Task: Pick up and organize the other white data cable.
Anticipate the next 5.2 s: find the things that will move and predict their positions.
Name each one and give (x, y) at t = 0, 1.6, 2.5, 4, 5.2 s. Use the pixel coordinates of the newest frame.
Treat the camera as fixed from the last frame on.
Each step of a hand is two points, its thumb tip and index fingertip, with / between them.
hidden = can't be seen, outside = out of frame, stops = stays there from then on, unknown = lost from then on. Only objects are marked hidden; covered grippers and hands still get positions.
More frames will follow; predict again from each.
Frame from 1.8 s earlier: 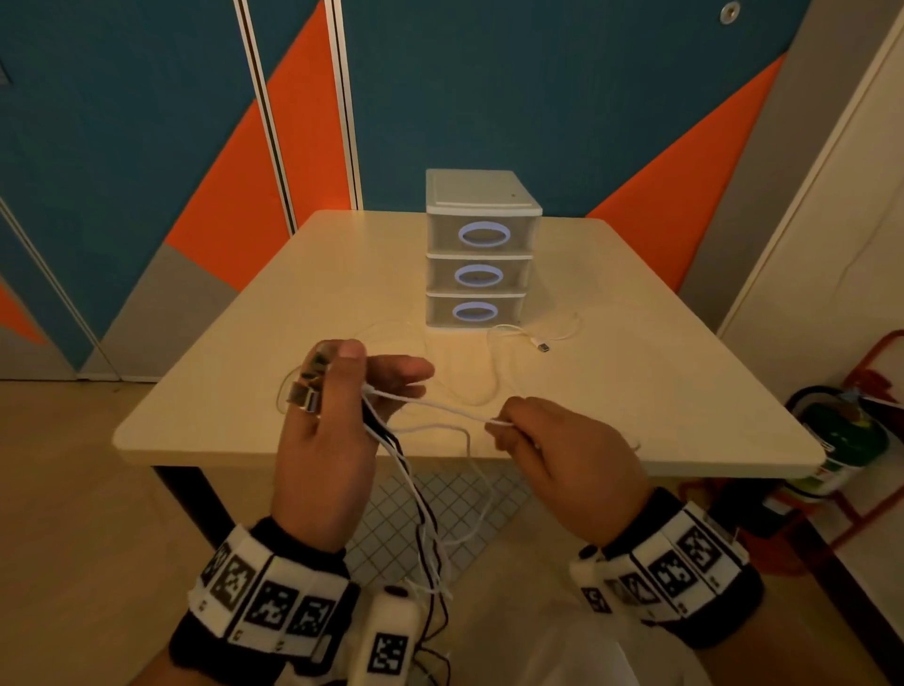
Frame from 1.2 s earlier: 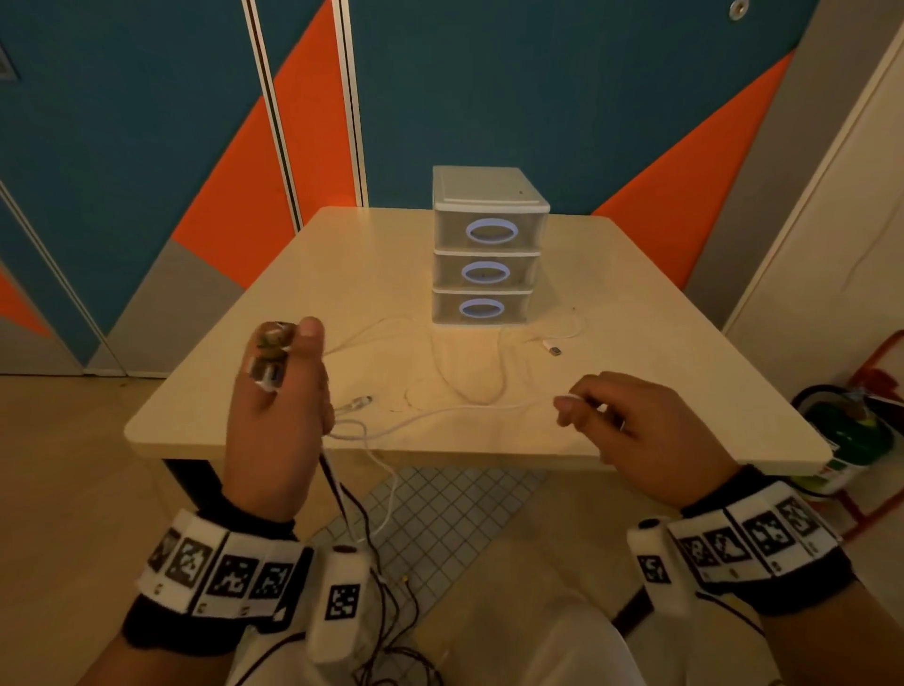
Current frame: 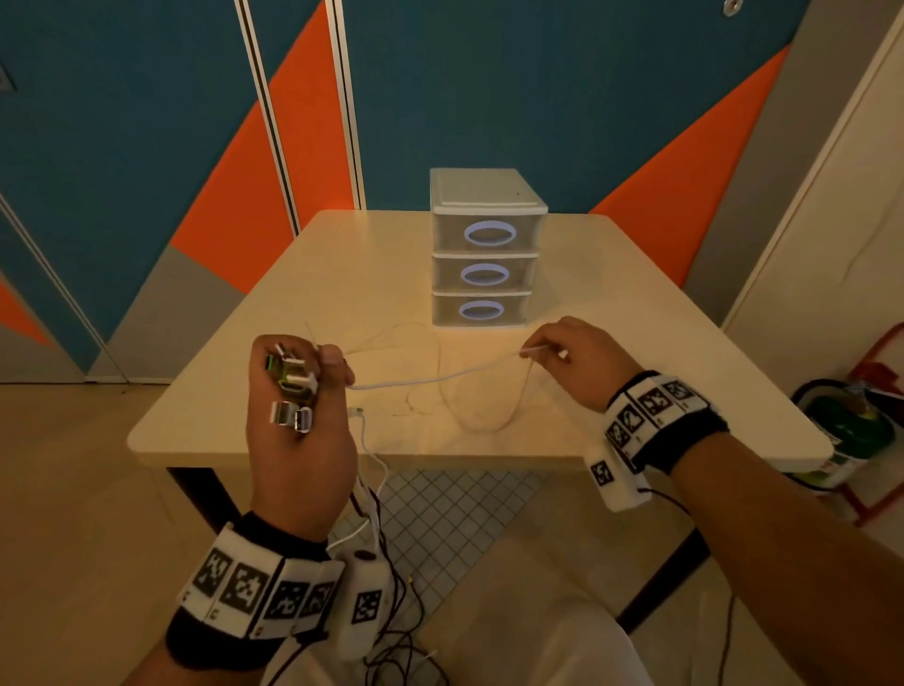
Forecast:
bundle of black and white data cables: (325, 446) (321, 450) (247, 391) (342, 443) (362, 487)
white data cable: (459, 373) (514, 287) (473, 481) (410, 509) hidden
left hand: (326, 346)/(320, 374) (317, 368)/(313, 394) (224, 278)/(206, 309) (353, 301)/(321, 377) (389, 381)/(365, 442)
right hand: (535, 349)/(526, 355) (571, 263)/(575, 257) (539, 569)/(518, 526) (516, 519)/(500, 444) (399, 481)/(392, 457)

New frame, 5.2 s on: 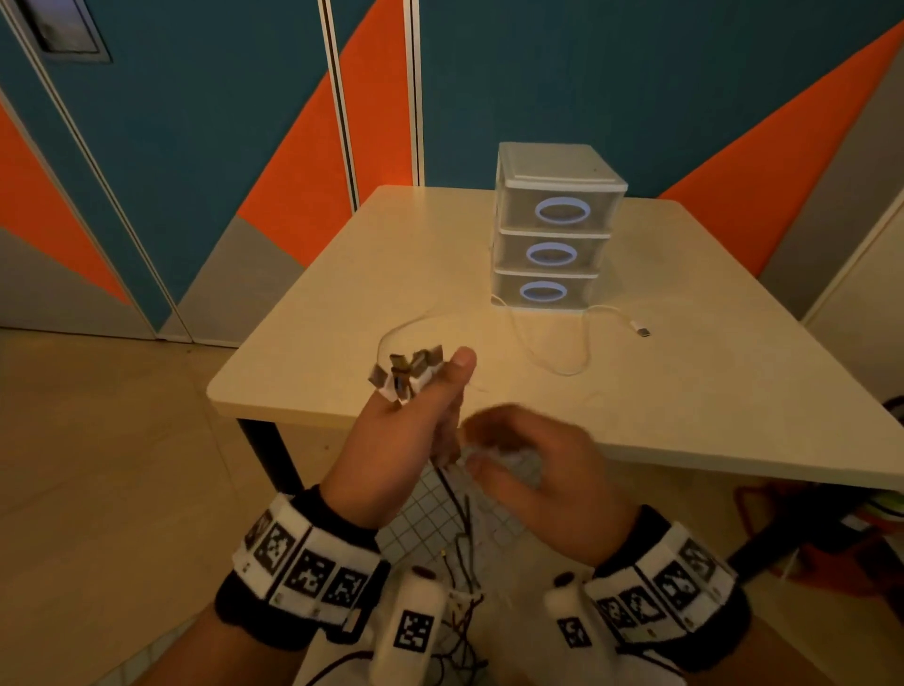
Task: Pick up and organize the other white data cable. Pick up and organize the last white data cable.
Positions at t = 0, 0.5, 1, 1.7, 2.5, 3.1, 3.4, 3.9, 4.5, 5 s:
bundle of black and white data cables: (435, 450) (470, 541) (472, 513) (433, 437) (455, 409) (450, 422) (348, 374) (296, 363) (398, 422) (409, 424)
white data cable: (525, 348) (525, 348) (525, 348) (516, 361) (577, 352) (510, 357) (517, 427) (517, 528) (482, 480) hidden
left hand: (468, 349)/(439, 407) (522, 422)/(498, 447) (527, 410)/(509, 443) (488, 390)/(438, 437) (521, 302)/(458, 370) (497, 280)/(455, 348) (316, 222)/(307, 277) (225, 231)/(222, 283) (408, 325)/(357, 359) (413, 324)/(380, 360)
right hand: (470, 448)/(461, 425) (417, 430)/(392, 410) (451, 380)/(414, 339) (637, 350)/(626, 336) (634, 256)/(610, 297) (526, 369)/(513, 427) (553, 449)/(559, 509) (568, 558)/(589, 616) (497, 469)/(486, 508) (500, 544)/(504, 530)

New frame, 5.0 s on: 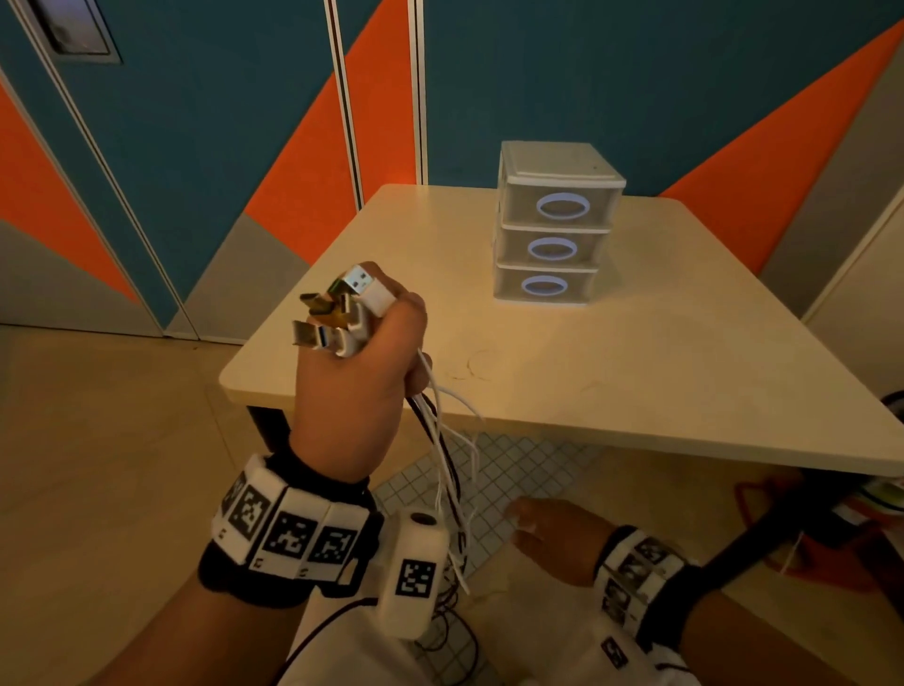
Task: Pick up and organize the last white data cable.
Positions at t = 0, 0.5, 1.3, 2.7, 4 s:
bundle of black and white data cables: (417, 399) (470, 391) (455, 375) (460, 399) (447, 422)
left hand: (420, 306)/(390, 338) (494, 291)/(479, 345) (458, 285)/(443, 353) (483, 264)/(436, 331) (452, 335)/(395, 370)
right hand: (502, 528)/(505, 516) (440, 423)/(427, 422) (486, 375)/(488, 423) (439, 433)/(415, 417) (524, 416)/(530, 466)

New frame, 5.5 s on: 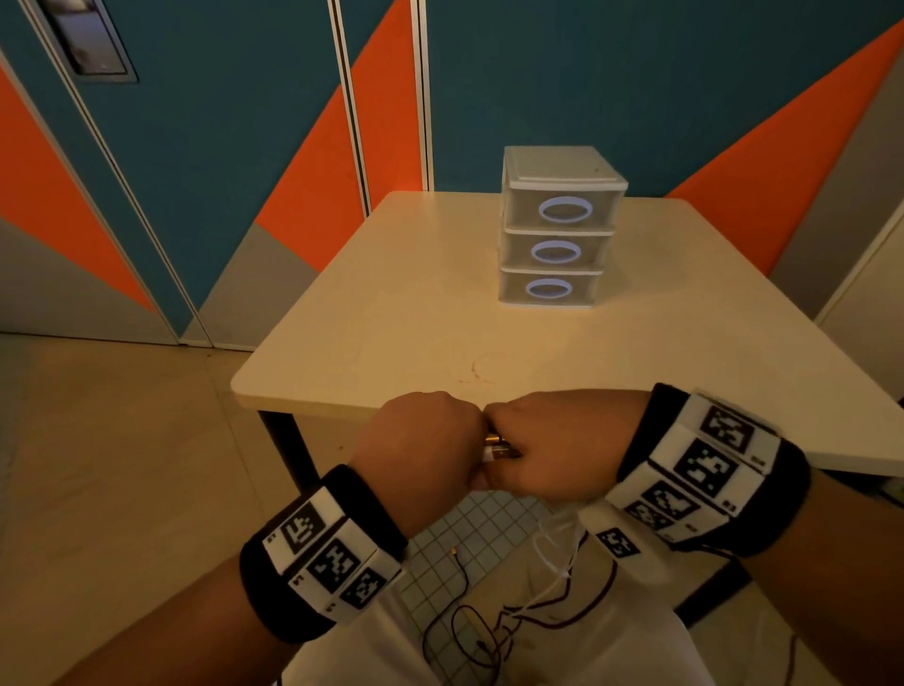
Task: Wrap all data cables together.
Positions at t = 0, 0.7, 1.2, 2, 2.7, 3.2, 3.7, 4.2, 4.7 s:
bundle of black and white data cables: (494, 447) (497, 438) (489, 449) (503, 365) (418, 345) (411, 365) (431, 392) (396, 376) (435, 394)
left hand: (477, 450)/(462, 444) (476, 442)/(468, 453) (465, 441)/(461, 448) (536, 384)/(528, 326) (440, 268)/(441, 346) (476, 356)/(469, 338) (468, 374)/(473, 371) (457, 340)/(437, 392) (485, 391)/(482, 343)
right hand: (461, 473)/(491, 464) (483, 479)/(504, 482) (462, 471)/(512, 474) (476, 407)/(484, 420) (449, 436)/(481, 460) (488, 428)/(512, 465) (499, 408)/(514, 443) (486, 428)/(503, 461) (493, 409)/(507, 444)

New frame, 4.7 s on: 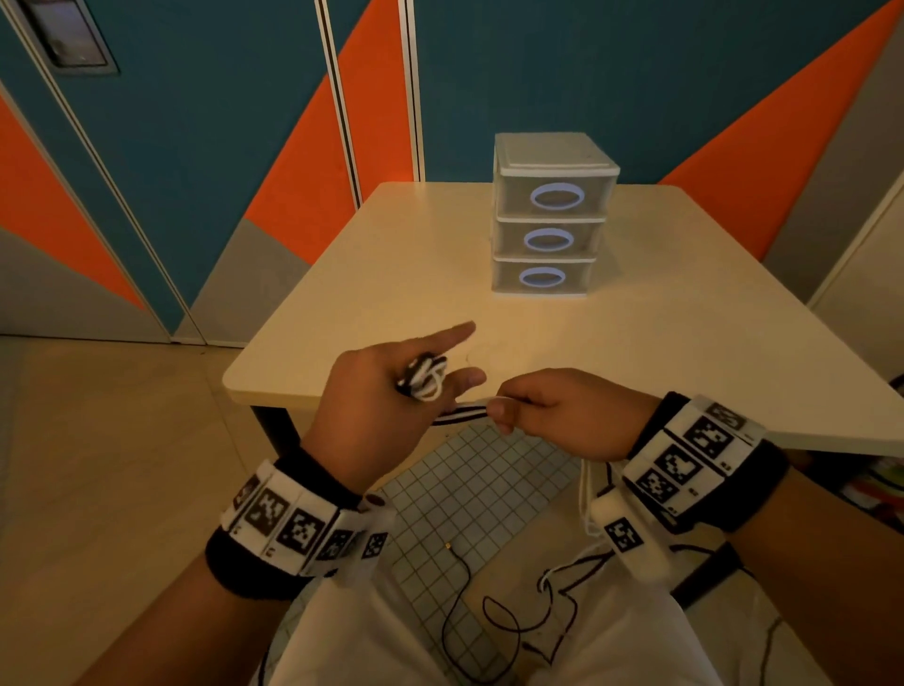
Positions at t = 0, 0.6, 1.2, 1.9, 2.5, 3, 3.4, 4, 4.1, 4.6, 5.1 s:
bundle of black and white data cables: (428, 385) (476, 426) (483, 441) (479, 438) (483, 445) (482, 439) (511, 364) (428, 342) (420, 343) (390, 352) (437, 394)
left hand: (478, 380)/(474, 332) (446, 435)/(496, 376) (469, 448)/(470, 428) (472, 457)/(454, 462) (464, 446)/(462, 453) (483, 457)/(478, 438) (510, 417)/(492, 338) (461, 296)/(469, 351) (452, 291)/(451, 350) (442, 329)/(400, 377) (456, 382)/(462, 396)
right hand: (487, 398)/(502, 433) (495, 379)/(505, 411) (484, 410)/(511, 448) (479, 446)/(508, 461) (483, 477)/(505, 475) (479, 454)/(519, 470) (489, 415)/(505, 411) (449, 420)/(496, 455) (446, 427)/(498, 465) (487, 470)/(539, 491) (508, 412)/(525, 446)

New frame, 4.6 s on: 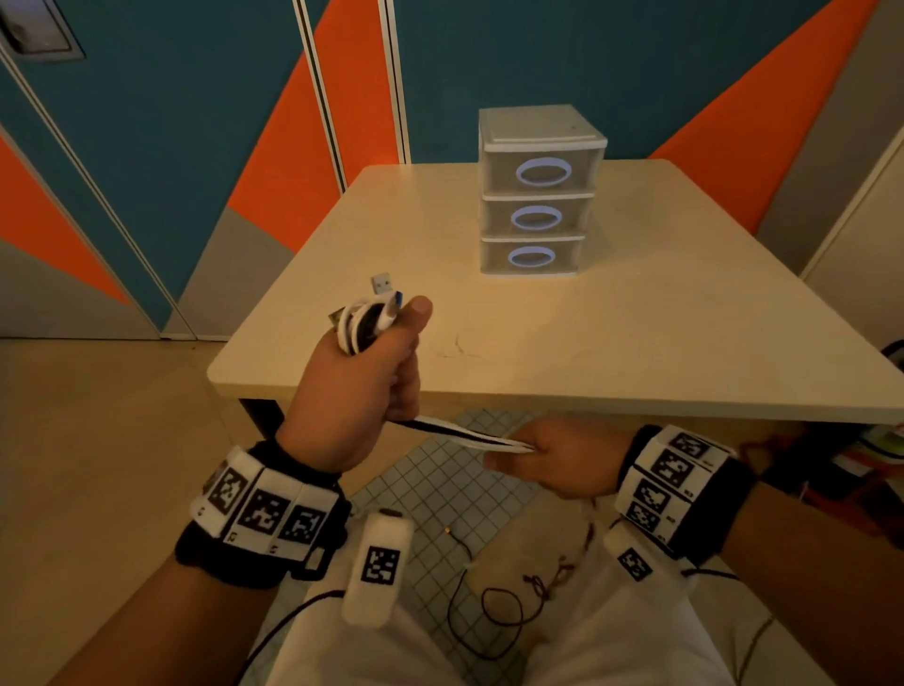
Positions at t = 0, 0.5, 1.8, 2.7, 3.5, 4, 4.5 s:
bundle of black and white data cables: (373, 337) (424, 378) (507, 458) (490, 454) (514, 393) (473, 364) (440, 352)
left hand: (425, 311)/(383, 362) (442, 365)/(450, 379) (492, 460)/(482, 472) (480, 451)/(478, 450) (525, 424)/(507, 363) (520, 369)/(535, 379) (475, 334)/(496, 351)
right hand: (478, 454)/(531, 473) (497, 394)/(516, 427) (501, 498)/(525, 482) (483, 480)/(506, 473) (492, 422)/(511, 447) (450, 421)/(456, 430) (454, 452)/(476, 453)

